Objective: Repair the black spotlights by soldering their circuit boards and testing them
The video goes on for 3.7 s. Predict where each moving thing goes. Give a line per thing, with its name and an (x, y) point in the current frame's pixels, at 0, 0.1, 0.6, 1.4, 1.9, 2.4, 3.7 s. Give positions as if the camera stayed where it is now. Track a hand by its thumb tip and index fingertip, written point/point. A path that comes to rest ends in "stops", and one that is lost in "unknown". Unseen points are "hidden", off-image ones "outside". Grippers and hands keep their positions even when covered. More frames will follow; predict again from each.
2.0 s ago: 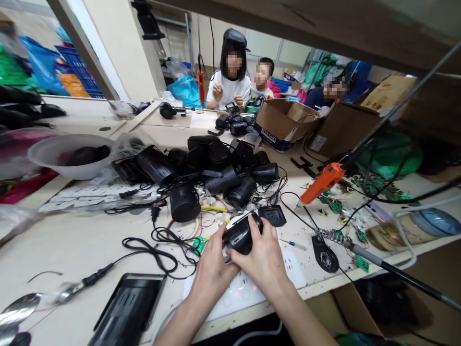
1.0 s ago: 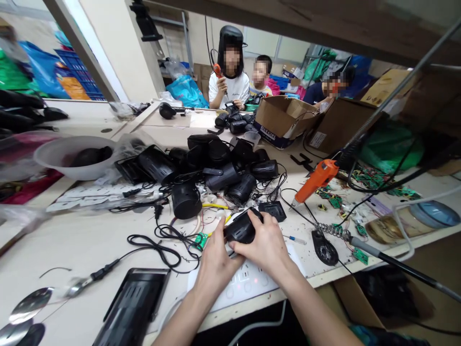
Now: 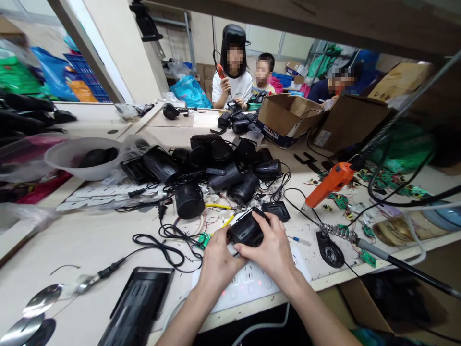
black spotlight cover: (247, 229) (246, 229) (247, 229) (283, 207) (281, 210) (285, 211) (285, 211)
right hand: (242, 243)/(253, 212) (241, 243)/(253, 213) (240, 244)/(251, 211) (279, 209)/(291, 194) (279, 210)/(290, 198) (265, 230)/(260, 231) (261, 229)/(255, 230)

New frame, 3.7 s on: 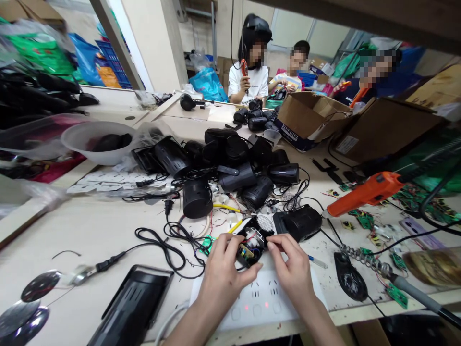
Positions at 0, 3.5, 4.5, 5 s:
black spotlight body with circuit board: (251, 242) (261, 243) (265, 238) (262, 238)
left hand: (254, 261)/(244, 242) (258, 251)/(260, 253) (265, 256)/(264, 255) (262, 253)/(259, 255)
right hand: (273, 242)/(266, 243) (311, 262)/(315, 273) (346, 291)/(349, 305) (431, 292)/(397, 269)

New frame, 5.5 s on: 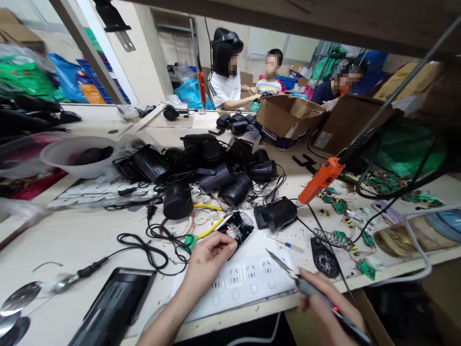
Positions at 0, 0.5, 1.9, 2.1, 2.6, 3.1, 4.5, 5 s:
black spotlight body with circuit board: (236, 230) (237, 228) (236, 228) (236, 228) (235, 230) (237, 230) (269, 237) (260, 236)
grey and black soldering iron: (336, 272) (281, 278) (274, 283) (273, 284) (258, 261) (275, 239) (358, 284) (343, 279)
left hand: (236, 244)/(235, 248) (238, 244)/(234, 249) (236, 243)/(233, 249) (236, 244)/(233, 249) (238, 247)/(241, 254) (237, 248)/(237, 257) (276, 234)/(275, 239) (269, 257)/(269, 261)

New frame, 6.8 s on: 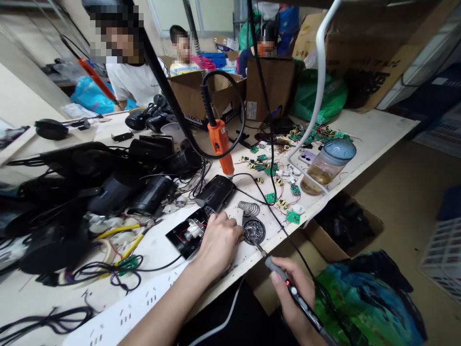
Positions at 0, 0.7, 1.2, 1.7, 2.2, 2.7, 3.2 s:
black spotlight body with circuit board: (190, 234) (190, 233) (191, 233) (191, 233) (187, 231) (185, 232) (167, 245)
grey and black soldering iron: (284, 277) (284, 274) (280, 272) (277, 274) (287, 280) (259, 285) (190, 260)
left hand: (239, 234)/(239, 243) (241, 237)/(239, 243) (242, 237)/(239, 242) (240, 237)/(238, 244) (234, 235)/(235, 238) (157, 251)/(160, 256) (140, 272)/(144, 281)
right hand: (276, 273)/(272, 262) (277, 270)/(271, 261) (274, 269)/(268, 259) (273, 271)/(266, 262) (279, 275)/(274, 265) (253, 282)/(244, 270) (189, 259)/(173, 251)

